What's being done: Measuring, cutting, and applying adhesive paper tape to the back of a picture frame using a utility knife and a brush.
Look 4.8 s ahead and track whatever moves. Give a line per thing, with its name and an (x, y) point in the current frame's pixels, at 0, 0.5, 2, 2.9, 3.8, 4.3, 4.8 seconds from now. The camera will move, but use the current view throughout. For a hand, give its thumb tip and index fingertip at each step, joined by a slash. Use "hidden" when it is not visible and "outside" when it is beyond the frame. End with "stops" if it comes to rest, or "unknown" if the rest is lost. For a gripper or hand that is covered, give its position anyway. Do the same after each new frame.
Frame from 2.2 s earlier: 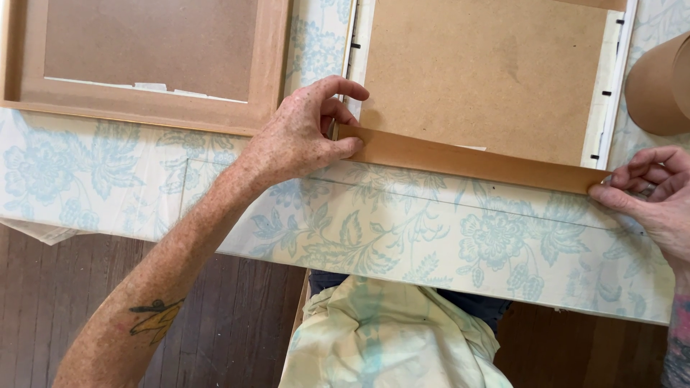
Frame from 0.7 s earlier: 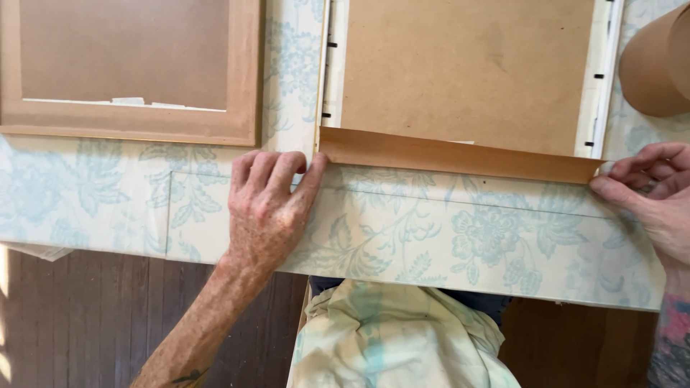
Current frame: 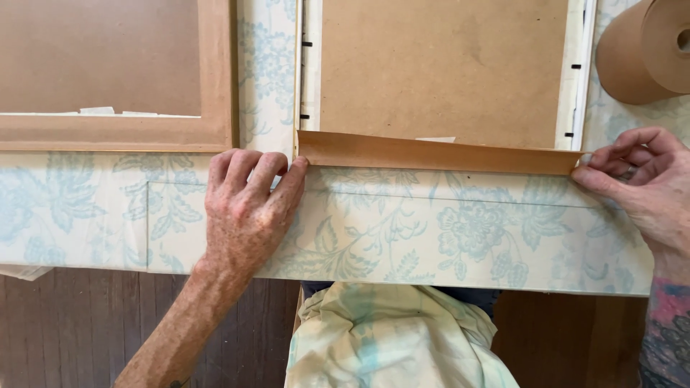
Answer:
brown paper tape strip: (440, 155) (442, 155) (447, 155) (473, 185) stops
left hand: (294, 160)/(301, 161) (338, 198)/(321, 168) (402, 210)/(396, 163) outside/(685, 347) outside/(596, 322) unknown
right hand: (578, 173)/(617, 146) (576, 176)/(605, 176) (435, 219)/(436, 172) outside outside (288, 347)/(291, 303) (497, 382)/(364, 135)

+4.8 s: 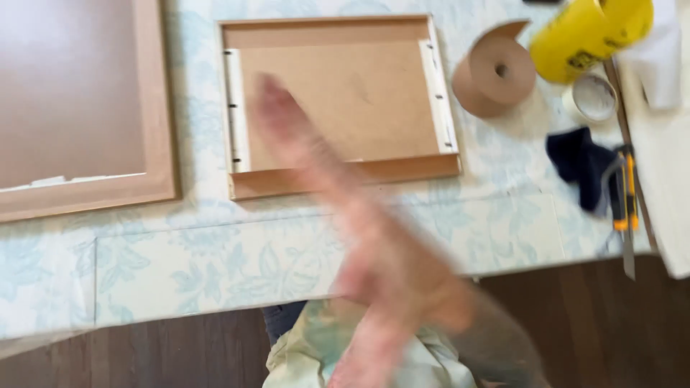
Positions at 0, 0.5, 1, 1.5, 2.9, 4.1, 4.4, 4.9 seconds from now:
brown paper tape strip: (361, 175) (334, 157) (335, 159) (346, 156) (356, 168) (370, 156) (356, 161) (348, 169)
left hand: (402, 349)/(425, 337) (267, 199)/(236, 179) (244, 196)/(229, 182) (237, 192)/(231, 180) (252, 183)/(239, 190) (227, 178)/(235, 184) (248, 176)/(242, 175) (252, 182)/(243, 186)
right hand: (325, 237)/(247, 119) (330, 177)/(331, 170) (261, 185)/(257, 174) (265, 180)/(255, 175) (485, 161)/(482, 146) (298, 190)/(296, 177) (283, 188)/(275, 171) (443, 177)/(441, 165)

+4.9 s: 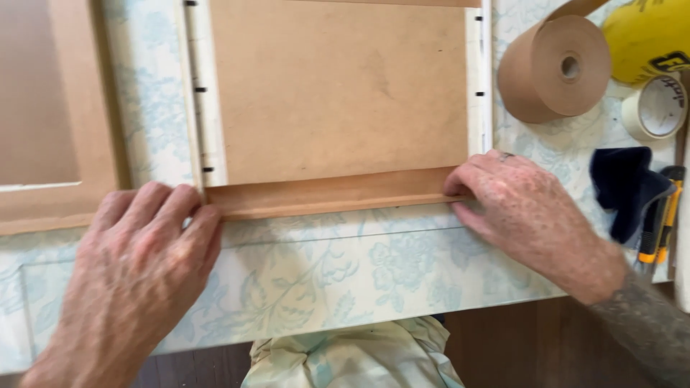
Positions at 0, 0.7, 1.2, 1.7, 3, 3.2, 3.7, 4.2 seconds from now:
brown paper tape strip: (340, 193) (344, 195) (323, 191) (348, 192) (343, 190) stops
dark navy cloth: (627, 189) (627, 189) (627, 189) (627, 189) (627, 189) (618, 176) (552, 289) (548, 285)
left hand: (217, 218)/(204, 224) (224, 214)/(200, 236) (195, 228)/(207, 218) (193, 225)/(203, 222) (207, 240)/(208, 207) (239, 244)/(233, 215) (590, 294)/(597, 253) (586, 376)/(593, 290)
right hand: (453, 208)/(453, 194) (447, 206)/(442, 197) (347, 209)/(336, 205) (261, 229)/(247, 209) (657, 185)/outside (638, 173)/(665, 140) (575, 286)/(569, 246) (546, 312)/(599, 292)

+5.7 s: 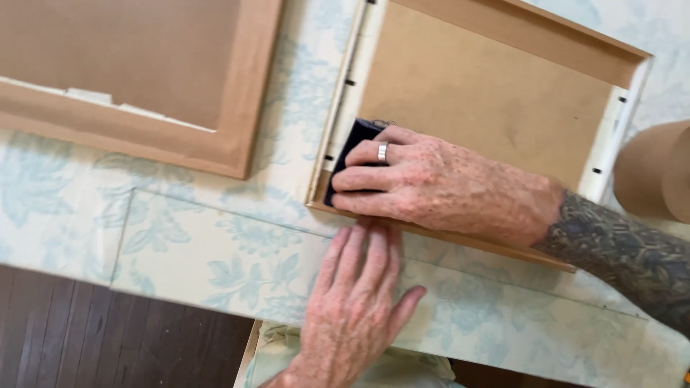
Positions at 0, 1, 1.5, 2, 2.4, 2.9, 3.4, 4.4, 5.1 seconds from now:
dark navy cloth: (356, 151) (616, 174) (565, 268) (535, 254) (392, 211) (373, 210) (415, 233) (498, 207) (345, 155)
left hand: (430, 288)/(394, 228) (421, 284)/(400, 234) (382, 247)/(386, 224) (387, 111)/(381, 31) (386, 108)/(384, 36) (382, 107)/(392, 42) (376, 112)/(392, 50) (370, 124)/(383, 52) (375, 116)/(376, 45)
right hand: (374, 209)/(340, 198) (641, 243)/(616, 221) (588, 303)/(578, 273) (551, 281)/(526, 267) (407, 254)/(383, 236) (390, 251)/(366, 232) (446, 263)/(427, 251) (514, 256)/(483, 247) (330, 229)/(315, 221)

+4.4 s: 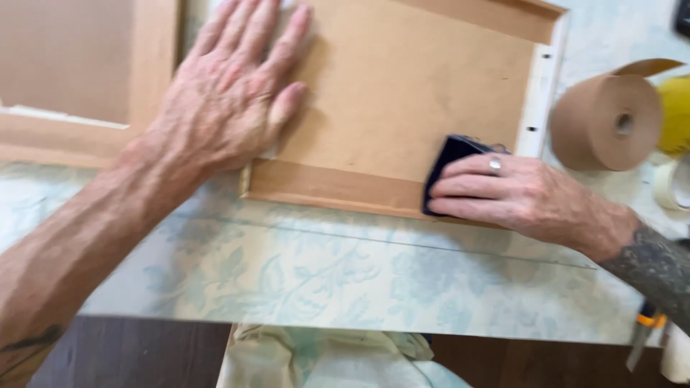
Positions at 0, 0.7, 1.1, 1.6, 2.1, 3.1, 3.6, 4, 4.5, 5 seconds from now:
dark navy cloth: (453, 167) (278, 134) (440, 168) (512, 167) (524, 146) (415, 162) (292, 152) (304, 146) (591, 183) (655, 244)
left hand: (304, 87)/(305, 8) (311, 82)/(298, 2) (304, 90)/(294, 16) (307, 95)/(304, 11) (312, 92)/(299, 2) (314, 91)/(301, 6) (308, 86)/(297, 10) (305, 79)/(300, 2) (313, 86)/(318, 6) (363, 194)/(375, 256)
right hand: (462, 204)/(433, 200) (268, 196)/(254, 191) (460, 215)/(425, 209) (559, 213)/(516, 206) (555, 213)/(516, 202) (415, 202)/(394, 202) (296, 202)/(270, 198) (304, 203)/(283, 194) (596, 246)/(577, 218) (657, 212)/outside

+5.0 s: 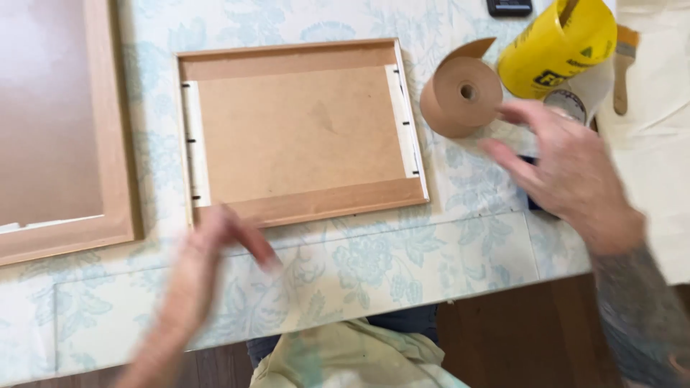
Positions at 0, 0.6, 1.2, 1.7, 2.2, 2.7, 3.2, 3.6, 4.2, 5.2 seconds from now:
white-edged picture frame: (300, 134) (305, 131) (287, 111) (311, 106) (328, 107) stops
brown paper tape strip: (313, 205) (322, 200) (250, 179) (236, 125) (252, 120) stops
brown paper tape roll: (461, 96) (461, 96) (461, 96) (461, 96) (461, 96) (481, 94) (465, 99) (479, 103) (498, 139) (452, 185)
left hand: (226, 203)/(268, 249) (289, 205)/(355, 248) (116, 132)/(253, 167) (150, 56)/(250, 123) (269, 109)/(270, 96) (491, 84)/(473, 40) (483, 96)/(469, 39) (489, 79)/(474, 39) (490, 117)/(486, 98) (248, 214)/(234, 213)
right hand: (482, 150)/(496, 110) (319, 52)/(327, 18) (345, 57)/(365, 17) (382, 156)/(393, 115) (470, 185)/(474, 149) (465, 126)/(520, 58) (460, 138)/(503, 67) (459, 132)/(505, 71) (462, 164)/(493, 121) (425, 209)/(434, 159)

